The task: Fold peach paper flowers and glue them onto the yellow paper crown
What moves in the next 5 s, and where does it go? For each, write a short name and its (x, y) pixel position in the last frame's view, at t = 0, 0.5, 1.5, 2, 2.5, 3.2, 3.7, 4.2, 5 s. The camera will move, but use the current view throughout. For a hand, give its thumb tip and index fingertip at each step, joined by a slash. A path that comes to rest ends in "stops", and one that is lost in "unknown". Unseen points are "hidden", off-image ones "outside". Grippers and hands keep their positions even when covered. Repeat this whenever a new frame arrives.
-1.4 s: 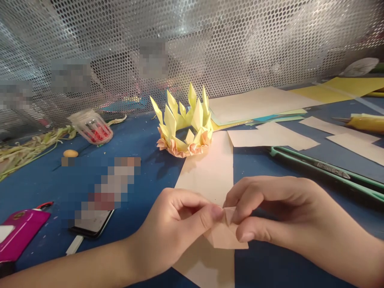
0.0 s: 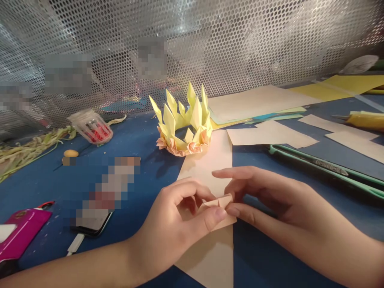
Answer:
peach paper flower: (221, 208) (215, 203) (221, 203) (233, 218) (222, 208) (216, 203) (214, 198) (213, 202) (218, 202)
left hand: (231, 207)/(218, 213) (230, 201)/(204, 194) (235, 216)/(229, 220) (250, 232)/(225, 217) (236, 211)/(218, 187) (233, 212)/(218, 173) (223, 207)/(205, 178) (239, 224)/(204, 174) (217, 210)/(222, 231)
right hand: (222, 201)/(209, 179) (228, 223)/(223, 228) (212, 213)/(237, 214) (228, 228)/(224, 220) (220, 218)/(226, 221) (220, 209)/(224, 221) (227, 211)/(215, 215) (224, 210)/(220, 214) (224, 246)/(226, 210)

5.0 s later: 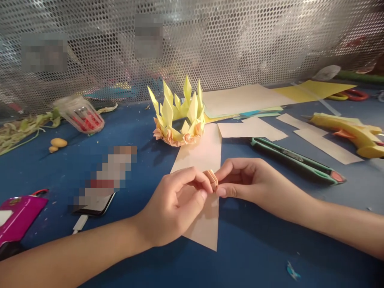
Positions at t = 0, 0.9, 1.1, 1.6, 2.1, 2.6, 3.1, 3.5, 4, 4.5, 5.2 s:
peach paper flower: (211, 180) (213, 187) (216, 186) (215, 181) (215, 179) (212, 175) (212, 179) (209, 179) (213, 186) (221, 195) (217, 183)
left hand: (210, 186)/(214, 199) (218, 187)/(207, 204) (220, 189)/(209, 205) (223, 189)/(210, 200) (211, 183)/(207, 185) (207, 182)/(224, 185) (213, 189)/(214, 196) (217, 185)/(184, 184) (226, 189)/(184, 179) (231, 205)/(191, 198) (220, 187)/(219, 183)
right hand: (215, 207)/(216, 186) (208, 207)/(217, 204) (211, 210)/(216, 197) (210, 203)/(217, 197) (210, 194)/(219, 193) (209, 195)/(220, 190) (206, 199)/(214, 194) (207, 194)/(214, 195) (212, 189)/(211, 175) (215, 212)/(217, 205) (216, 183)/(216, 192)

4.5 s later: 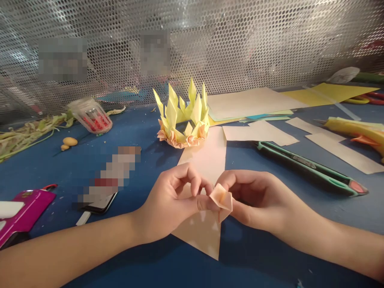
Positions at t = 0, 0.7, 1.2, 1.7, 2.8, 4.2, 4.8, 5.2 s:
peach paper flower: (221, 199) (218, 187) (218, 180) (217, 183) (210, 183) (207, 191) (214, 179) (214, 183)
left hand: (232, 210)/(190, 200) (221, 191)/(219, 186) (215, 180)/(230, 176) (213, 186)/(230, 174) (220, 185)/(234, 188) (203, 187)/(229, 188) (222, 185)/(221, 167) (218, 170)/(224, 186)
right hand: (214, 216)/(217, 209) (217, 187)/(216, 195) (219, 183)/(217, 189) (221, 185)/(218, 193) (213, 181)/(208, 182) (218, 194)/(212, 201) (219, 174)/(221, 186) (225, 177)/(221, 185)

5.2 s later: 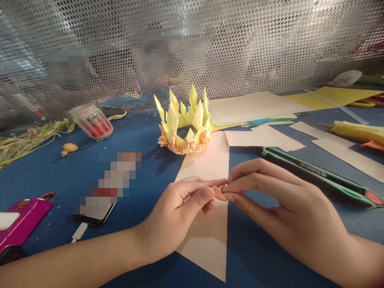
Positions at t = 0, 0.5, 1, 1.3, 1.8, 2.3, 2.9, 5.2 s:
peach paper flower: (218, 194) (214, 209) (211, 217) (214, 199) (215, 196) (218, 199) (220, 199) (222, 201)
left hand: (223, 181)/(229, 198) (230, 182)/(209, 200) (233, 186)/(222, 198) (228, 178)/(222, 192) (238, 210)/(227, 192) (236, 197)/(228, 218) (237, 195)/(226, 205) (233, 196)/(232, 188)
right hand: (229, 188)/(226, 197) (247, 218)/(221, 223) (243, 234)/(204, 225) (229, 199)/(224, 208) (222, 189)/(226, 206) (231, 198)/(227, 208) (230, 194)/(229, 206) (255, 226)/(221, 210)

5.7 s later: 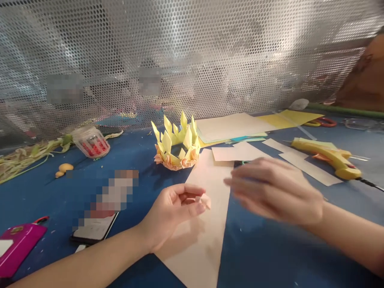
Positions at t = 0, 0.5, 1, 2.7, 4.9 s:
yellow hot glue gun: (327, 154) (327, 154) (319, 126) (249, 171) (277, 112)

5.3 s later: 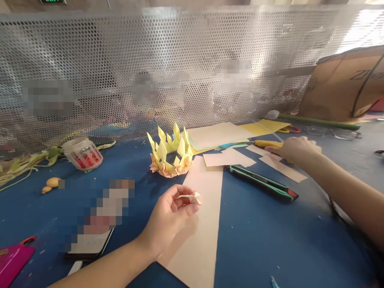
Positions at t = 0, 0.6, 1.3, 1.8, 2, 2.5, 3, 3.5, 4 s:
peach paper flower: (196, 198) (196, 198) (209, 192) (217, 167) (234, 166) outside outside (235, 281) (233, 278)
yellow paper crown: (170, 155) (170, 155) (170, 155) (172, 154) (173, 153) (189, 210) (196, 207) (198, 204) (200, 206)
yellow hot glue gun: (270, 146) (278, 149) stops
left hand: (206, 201)/(192, 196) (207, 202)/(191, 196) (197, 188)/(189, 179) unknown
right hand: (258, 128)/(264, 118) (207, 208)/(202, 202) (217, 208)/(213, 197) (221, 185)/(218, 169) (243, 185)/(237, 171) unknown

